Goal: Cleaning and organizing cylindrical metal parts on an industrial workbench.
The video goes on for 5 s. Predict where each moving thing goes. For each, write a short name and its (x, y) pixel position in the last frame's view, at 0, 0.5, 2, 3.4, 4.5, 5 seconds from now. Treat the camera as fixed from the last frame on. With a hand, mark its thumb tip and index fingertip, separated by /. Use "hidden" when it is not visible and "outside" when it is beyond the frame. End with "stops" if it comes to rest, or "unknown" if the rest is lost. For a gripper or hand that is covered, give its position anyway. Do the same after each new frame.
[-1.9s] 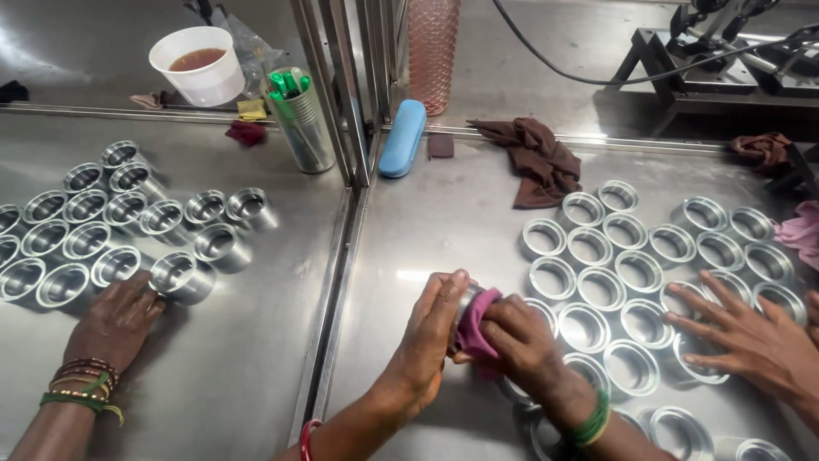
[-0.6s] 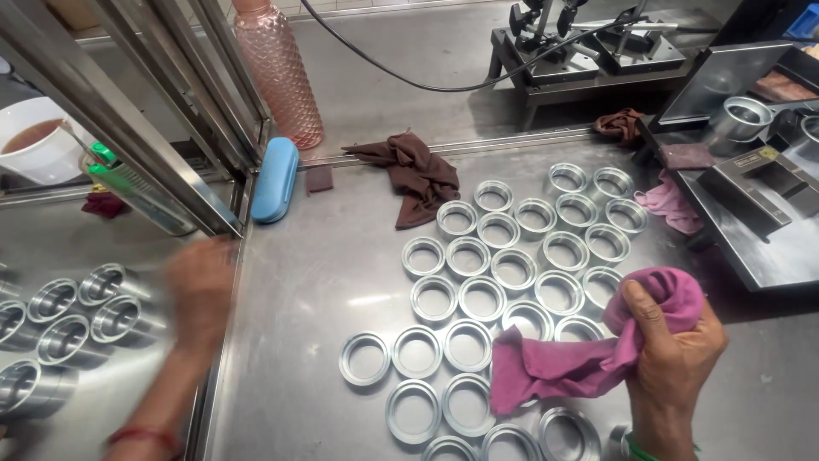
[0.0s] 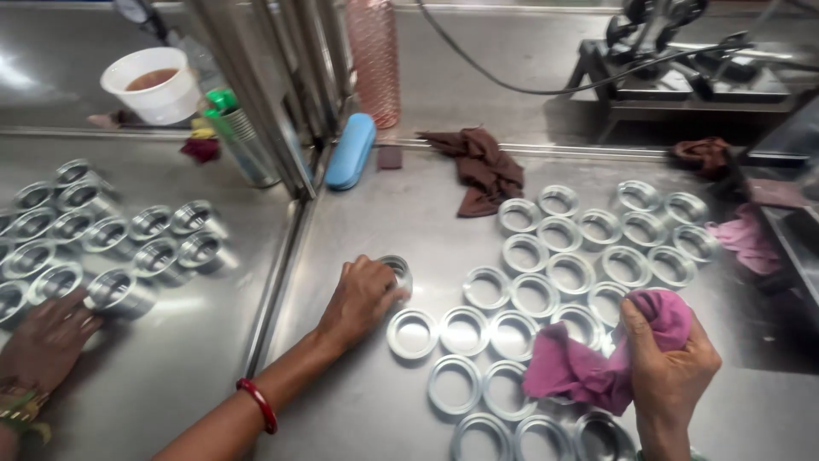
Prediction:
magenta wiping cloth: (608, 352) (443, 351) (402, 362) (419, 405) (467, 380) (480, 353)
cylindrical metal ring: (392, 274) (385, 330) (386, 329) (423, 307) (463, 316) (390, 331)
left hand: (408, 293)/(394, 290) (378, 291)/(391, 323) (382, 281)/(410, 284) (414, 305)/(407, 286) (449, 313)/(460, 278) (395, 287)/(429, 317)
right hand: (623, 306)/(631, 307) (409, 342)/(407, 320) (389, 341)/(406, 339) (443, 276)/(422, 296) (472, 343)/(509, 308) (495, 306)/(503, 300)

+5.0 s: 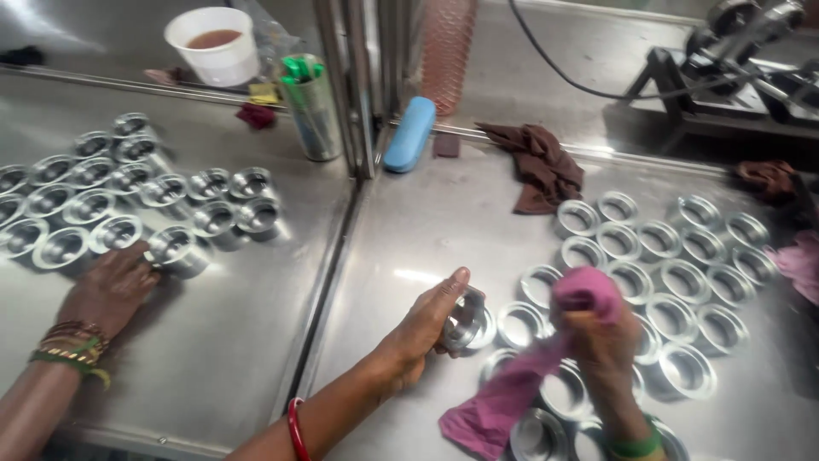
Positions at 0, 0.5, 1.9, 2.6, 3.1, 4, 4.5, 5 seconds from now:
magenta wiping cloth: (537, 352) (517, 318) (467, 390) (496, 375) (525, 345) (566, 359) outside (544, 422)
cylindrical metal ring: (463, 320) (458, 290) (484, 302) (484, 325) (335, 271) (210, 177) stops
left hand: (466, 276)/(488, 310) (464, 259)/(476, 269) (463, 288)/(473, 278) (473, 300)/(477, 274) (356, 272)/(346, 254) (533, 351)/(534, 309) (558, 457)/(542, 394) (497, 459)/(538, 391)
right hand: (560, 306)/(565, 301) (520, 322)/(517, 293) (471, 319)/(463, 325) (502, 319)/(512, 304) (527, 313)/(531, 298) (637, 340)/(624, 326) (616, 405)/(609, 375) outside/(547, 448)

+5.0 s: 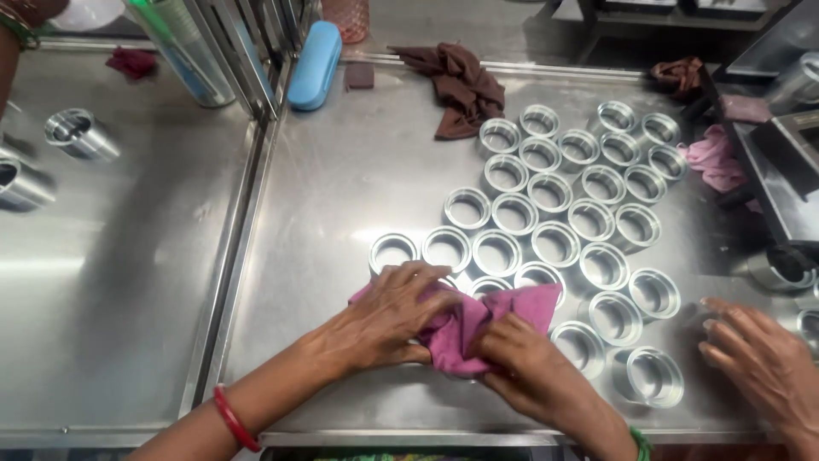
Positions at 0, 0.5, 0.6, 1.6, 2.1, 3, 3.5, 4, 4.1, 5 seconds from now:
magenta wiping cloth: (473, 327) (465, 279) (486, 278) (468, 271) (401, 223) (410, 212) (435, 187) (430, 209) (429, 303) (469, 259)
cylindrical metal ring: (394, 255) hidden hidden (402, 217) (384, 208) (394, 192) (398, 183) (415, 193) (427, 196) (439, 207)
left hand: (433, 369)/(464, 299) (476, 221)/(475, 220) (452, 211)/(450, 209) (384, 180)/(386, 213) (367, 187)/(395, 195) (391, 169)/(407, 172) (381, 163)/(393, 165) (395, 176)/(408, 179) (407, 185)/(413, 179) (420, 208)/(438, 170)
right hand: (486, 376)/(478, 350) (517, 294)/(508, 268) (525, 286)/(515, 265) (471, 260)/(457, 244) (387, 213)/(394, 222) (386, 223)/(396, 230) (384, 219)/(400, 214) (409, 220)/(417, 224) (429, 207)/(424, 223) (443, 252)/(470, 216)

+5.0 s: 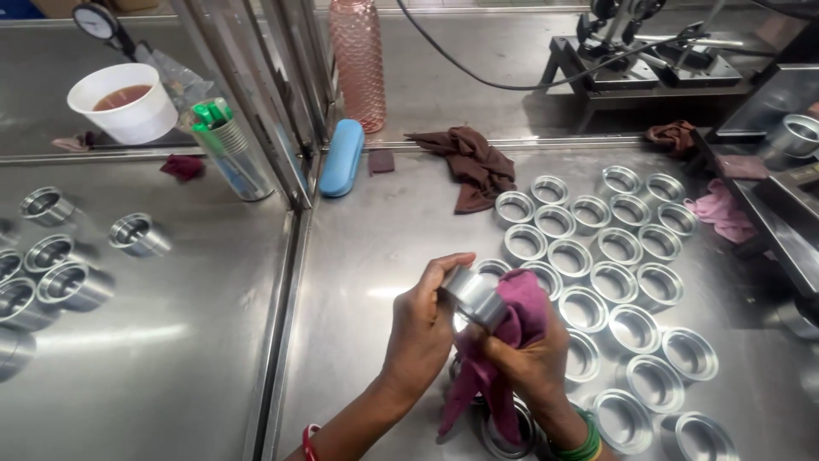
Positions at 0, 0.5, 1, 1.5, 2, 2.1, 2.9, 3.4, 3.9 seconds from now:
magenta wiping cloth: (502, 339) (519, 334) (501, 332) (496, 316) (462, 389) (465, 412) (629, 382) (505, 356) (467, 423)
cylindrical metal ring: (472, 297) (491, 304) (440, 319) (465, 326) (432, 342) (424, 340) (153, 265) stops
cylindrical metal ring: hidden hidden hidden hidden hidden hidden (477, 329) (441, 357) (445, 399)
left hand: (452, 293)/(466, 259) (453, 306)/(470, 270) (417, 276)/(449, 293) (471, 331)/(480, 322) (449, 374)/(442, 348) (430, 371)/(425, 352) (457, 355)/(463, 352) (424, 332)/(430, 352) (413, 346)/(435, 365)
right hand: (476, 334)/(498, 298) (504, 319)/(517, 284) (475, 325)/(487, 299) (489, 325)/(489, 293) (450, 335)/(444, 317) (451, 338)/(444, 338) (628, 320)/(634, 312) (483, 375)/(489, 342) (447, 335)/(440, 375)

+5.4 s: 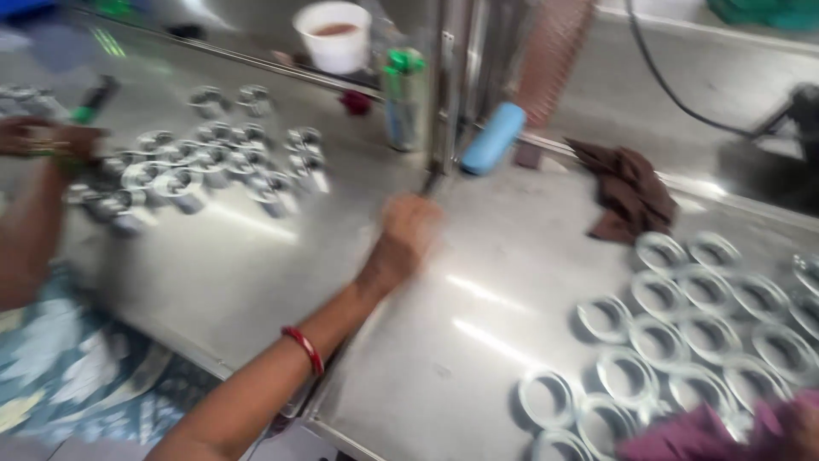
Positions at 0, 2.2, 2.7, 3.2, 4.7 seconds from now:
magenta wiping cloth: (717, 435) (539, 375) (568, 384) (641, 406) (573, 361)
cylindrical metal ring: (546, 400) hidden hidden hidden (534, 363)
right hand: (745, 402)/(745, 400) outside outside (685, 397)/(665, 376) (520, 393)/(533, 393)

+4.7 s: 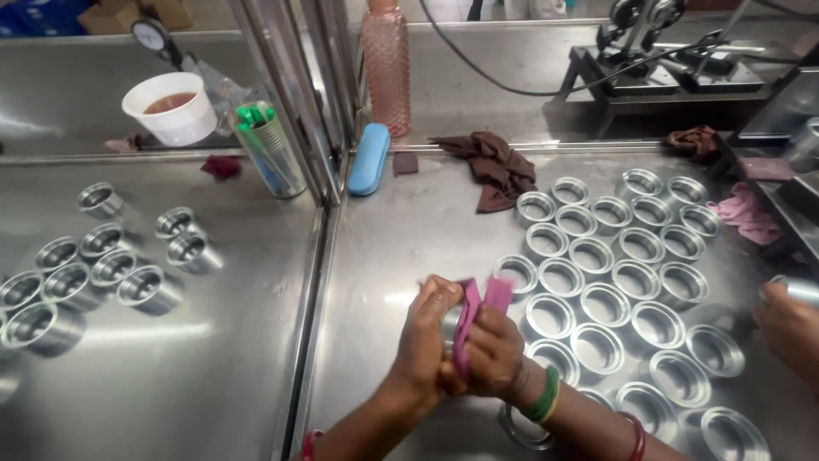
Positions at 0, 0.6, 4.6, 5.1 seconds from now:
magenta wiping cloth: (473, 314) (468, 319) hidden (455, 351)
cylindrical metal ring: (453, 330) (439, 331) hidden (466, 318)
green-capped marker pen: hidden hidden (224, 88) (392, 102)
left hand: (448, 286)/(459, 298) (431, 289)/(445, 304) (217, 62)/(201, 47) (371, 99)/(362, 75)
right hand: (444, 361)/(456, 355) (427, 365)/(438, 348) unknown

